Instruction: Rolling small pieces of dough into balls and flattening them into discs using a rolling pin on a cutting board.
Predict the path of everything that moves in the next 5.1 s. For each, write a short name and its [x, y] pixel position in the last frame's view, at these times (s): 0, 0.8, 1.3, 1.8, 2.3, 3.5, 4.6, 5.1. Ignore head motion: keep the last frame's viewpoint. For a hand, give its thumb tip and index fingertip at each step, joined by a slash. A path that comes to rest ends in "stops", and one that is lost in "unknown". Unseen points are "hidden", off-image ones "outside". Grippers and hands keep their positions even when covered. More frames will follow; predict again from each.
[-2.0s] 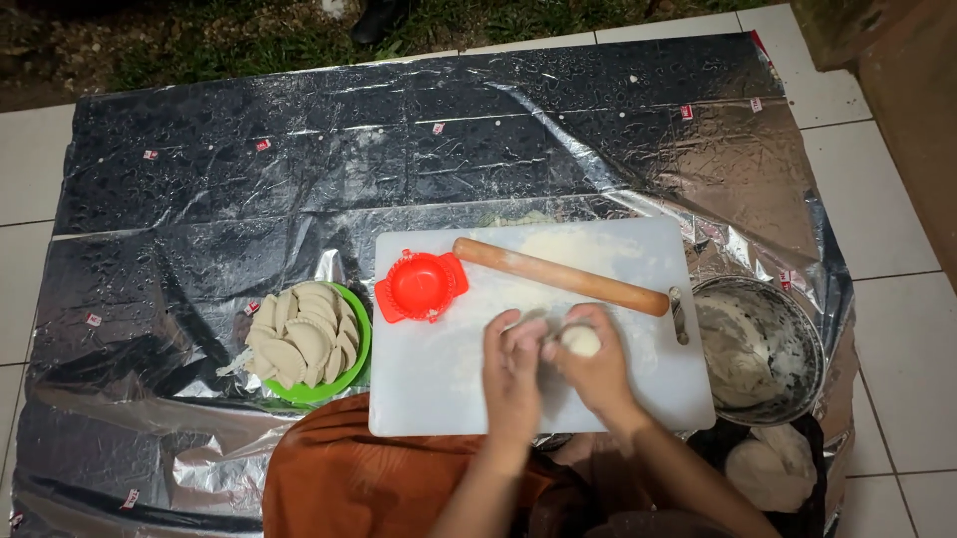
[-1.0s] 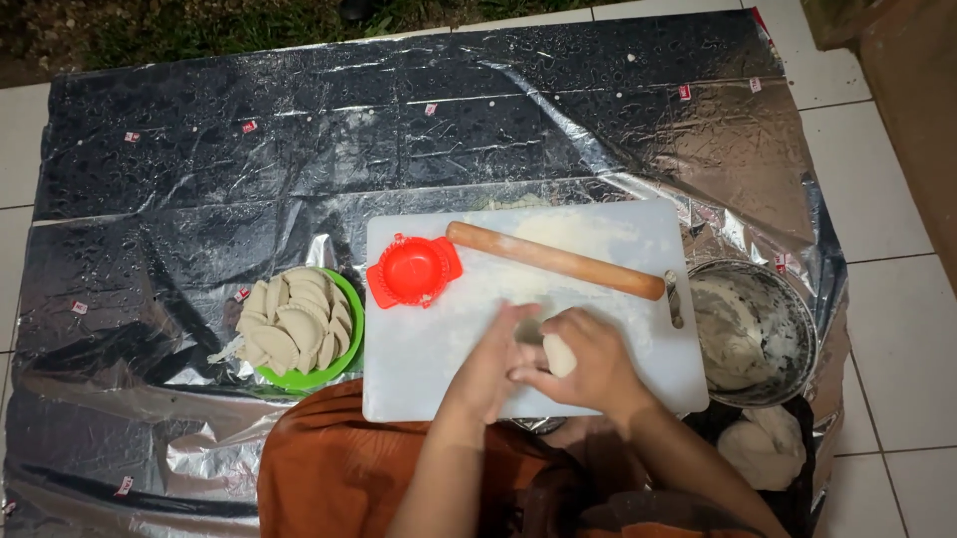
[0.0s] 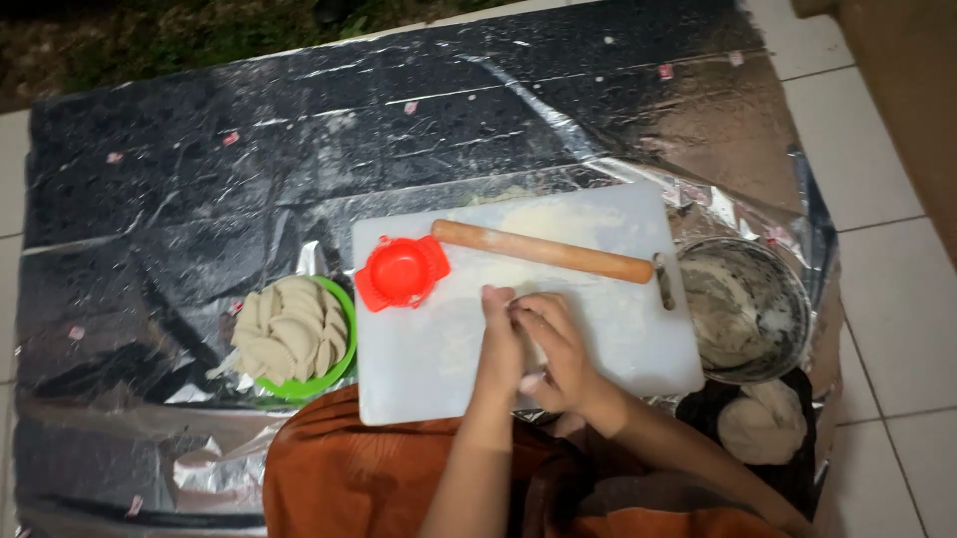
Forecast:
small piece of white dough: [529, 347] [504, 311] [527, 340] [565, 319] [508, 329] [527, 313] [542, 350] [488, 304]
left hand: [472, 284]/[512, 284] [490, 290]/[484, 279] [474, 296]/[509, 284] [463, 311]/[513, 287] [471, 293]/[491, 294] [517, 314]/[492, 284] [490, 317]/[510, 310] [483, 290]/[476, 276]
right hand: [512, 376]/[518, 306] [570, 341]/[513, 305] [529, 368]/[522, 310] [532, 328]/[554, 293] [570, 331]/[546, 316] [551, 323]/[522, 297] [510, 366]/[536, 334] [548, 344]/[502, 301]

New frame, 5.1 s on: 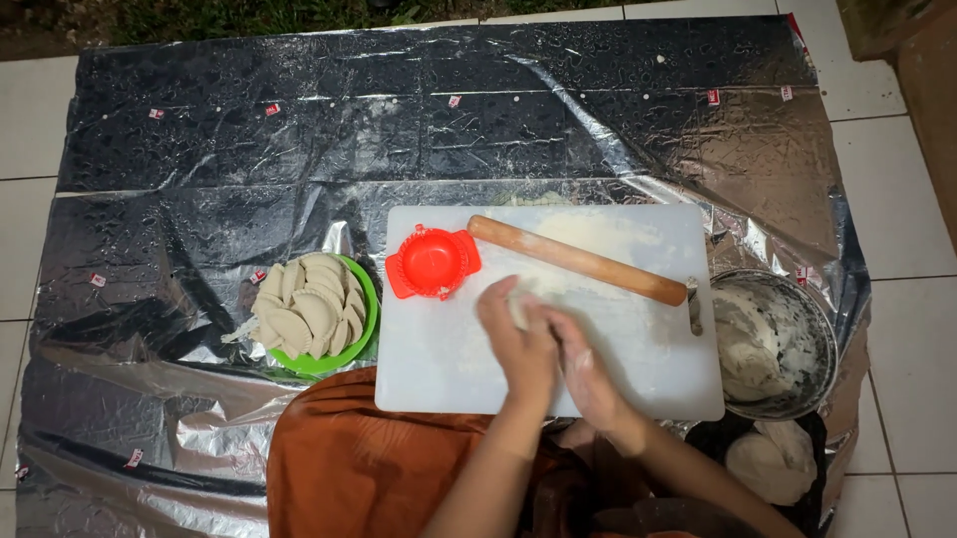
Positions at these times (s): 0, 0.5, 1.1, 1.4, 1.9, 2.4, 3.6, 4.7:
small piece of white dough: [520, 309] [541, 342] [594, 356] [536, 332] [551, 335] [601, 336] [564, 362] [542, 345]
left hand: [516, 295]/[509, 280] [515, 300]/[532, 303] [526, 322]/[534, 318] [496, 306]/[505, 297] [523, 302]/[530, 300] [560, 324]/[555, 307] [521, 310]/[526, 307] [502, 302]/[526, 297]
right hand: [580, 357]/[533, 308] [566, 376]/[541, 333] [580, 342]/[586, 332] [622, 367]/[569, 285] [578, 382]/[548, 317] [583, 323]/[594, 305] [536, 376]/[554, 334] [543, 372]/[534, 333]

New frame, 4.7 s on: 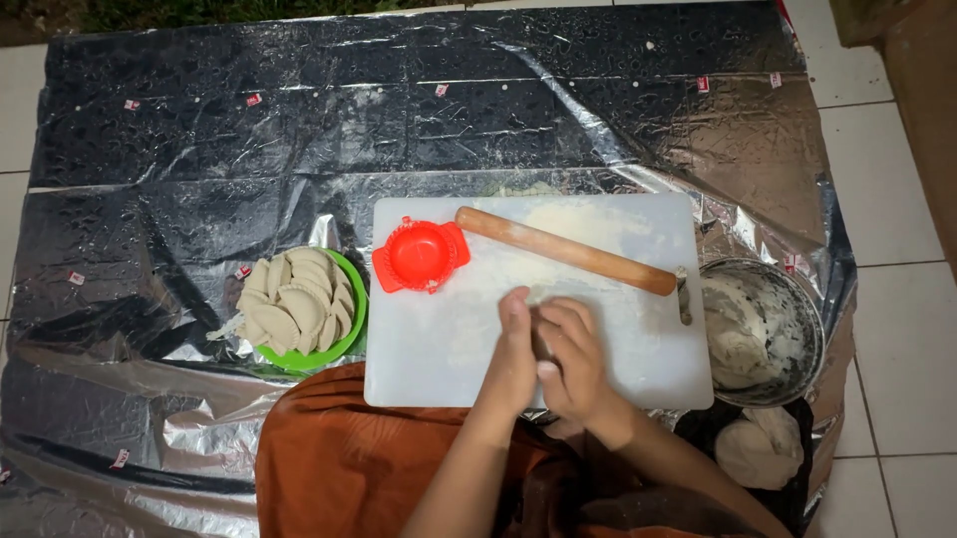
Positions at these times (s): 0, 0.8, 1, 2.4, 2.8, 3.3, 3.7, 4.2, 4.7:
small piece of white dough: [538, 339] [549, 312] [526, 319] hidden hidden [554, 320] [553, 326] [556, 329] [541, 247]
wooden rolling pin: [565, 250] [565, 250] [565, 250] [565, 250] [565, 250] [565, 250] [565, 250] [587, 257] [647, 209]
left hand: [497, 296]/[522, 290] [556, 298]/[532, 263] [497, 278]/[511, 291] [401, 293]/[413, 289] [401, 300]/[411, 300] [431, 299]/[415, 287] [446, 281]/[435, 273] [501, 329]/[495, 314] [543, 260]/[534, 230]
right hand: [539, 367]/[530, 327] [608, 321]/[549, 294] [584, 323]/[574, 307] [528, 385]/[518, 331] [522, 321]/[511, 278] [554, 381]/[538, 329] [581, 322]/[574, 293] [628, 281]/[630, 257] [658, 269]/[674, 245]

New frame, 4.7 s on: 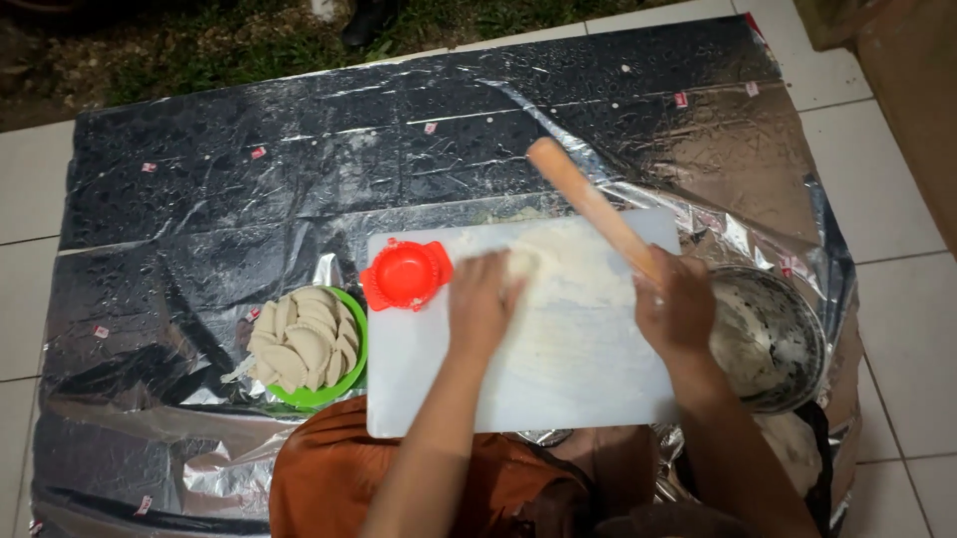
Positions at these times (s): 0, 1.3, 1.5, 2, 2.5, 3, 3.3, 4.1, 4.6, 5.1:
small piece of white dough: [517, 265] [557, 334] [577, 316] [521, 359] [514, 311] [548, 339] [527, 333] [529, 318] [526, 321] [527, 338]
wooden rolling pin: [606, 221] [586, 225] [585, 232] [574, 236] [570, 241] [573, 248] [555, 280] [535, 326] [531, 333] [534, 326]
left hand: [521, 277]/[509, 249] [567, 350]/[557, 322] [582, 314]/[577, 287] [531, 370]/[524, 347] [516, 338]/[509, 303] [568, 354]/[540, 307] [507, 341]/[474, 294] [512, 315]/[478, 287] [499, 306]/[467, 281] [504, 299]/[477, 266]
right hand: [634, 276]/[645, 252] [622, 274]/[632, 247] [622, 272]/[634, 245] [613, 279]/[617, 250] [613, 284]/[614, 258] [615, 283]/[618, 259] [613, 334]/[609, 315] [573, 354]/[587, 322] [569, 309]/[602, 318] [564, 304]/[567, 269]

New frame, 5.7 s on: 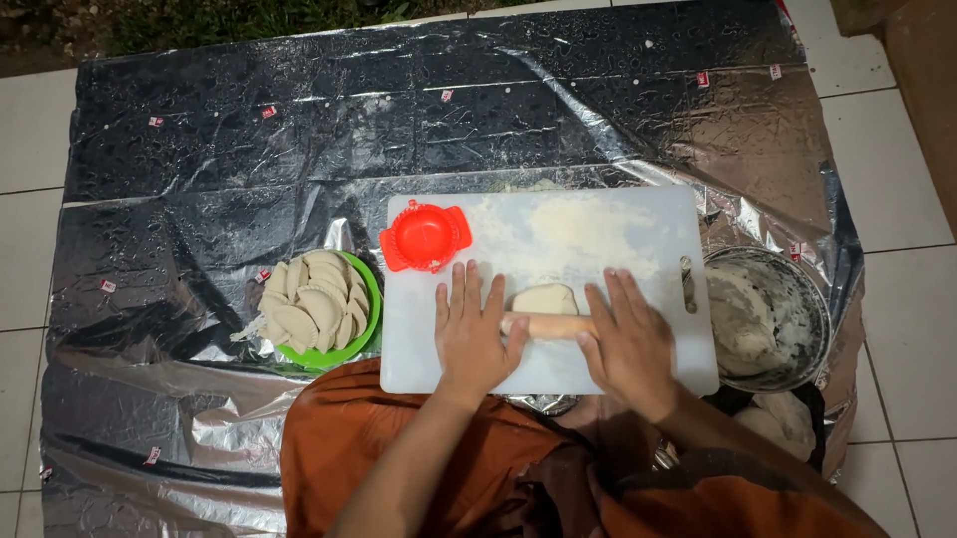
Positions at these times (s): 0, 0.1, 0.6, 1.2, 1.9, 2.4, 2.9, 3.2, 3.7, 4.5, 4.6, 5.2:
small piece of white dough: [544, 305] [544, 303] [541, 302] [549, 294] [559, 290] [548, 290] [536, 290] [539, 291] [547, 290] [548, 298] [547, 310] [539, 306]
wooden rolling pin: [553, 326] [554, 317] [553, 281] [561, 318] [646, 265] [580, 329] [557, 266] [558, 284] [569, 318] [665, 251] [640, 276] [552, 296]
left hand: [525, 311]/[501, 271] [523, 299]/[500, 259] [533, 247]/[506, 207] [532, 326]/[505, 273] [539, 301]/[540, 288] [525, 299]/[507, 265] [530, 221]/[506, 187] [527, 259]/[498, 214] [529, 346]/[513, 305] [502, 304]/[502, 286] [490, 314]/[475, 285] [525, 240]/[500, 215]
right hand: [582, 320]/[589, 279] [580, 303]/[589, 262] [573, 244]/[590, 215] [590, 335]/[595, 297] [699, 322]/[710, 282] [618, 339]/[615, 319] [584, 236]/[587, 202] [585, 282]/[590, 242] [623, 331]/[618, 313] [698, 322]/[703, 287] [676, 327]/[666, 316] [574, 262]/[579, 226]

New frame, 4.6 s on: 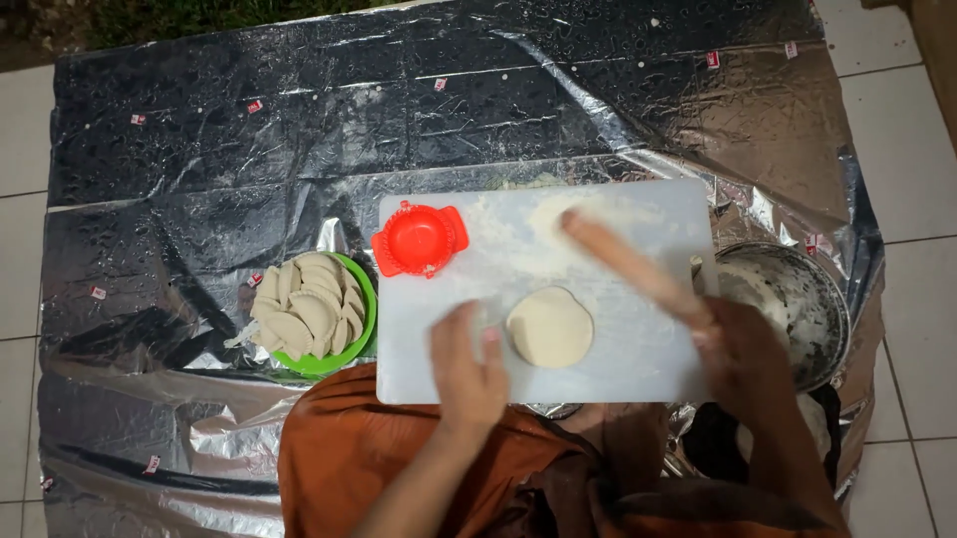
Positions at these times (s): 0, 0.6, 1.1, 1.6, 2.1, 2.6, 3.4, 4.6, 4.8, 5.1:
small piece of white dough: [550, 327] [541, 318] [541, 306] [544, 307] [544, 321] [559, 328] [576, 305] [565, 319] [563, 321] [554, 316]
wooden rolling pin: [649, 279] [555, 305] [555, 319] [559, 326] [557, 287] [575, 351] [680, 247] [576, 286] [574, 305] [564, 338]
left hand: [490, 333]/[472, 302] [525, 247]/[497, 219] [535, 271]/[497, 224] [538, 300]/[501, 251] [528, 230]/[495, 189] [543, 377]/[526, 345] [556, 318]/[561, 311] [539, 235]/[507, 206] [545, 282]/[507, 234] [534, 326]/[499, 279]
right hand: [688, 334]/[677, 321] [578, 267]/[582, 227] [584, 273]/[591, 234] [592, 299]/[598, 262] [592, 233]/[604, 194] [628, 351]/[625, 338] [704, 293]/[676, 298] [607, 230]/[614, 192] [609, 284]/[609, 243] [600, 326]/[596, 285]

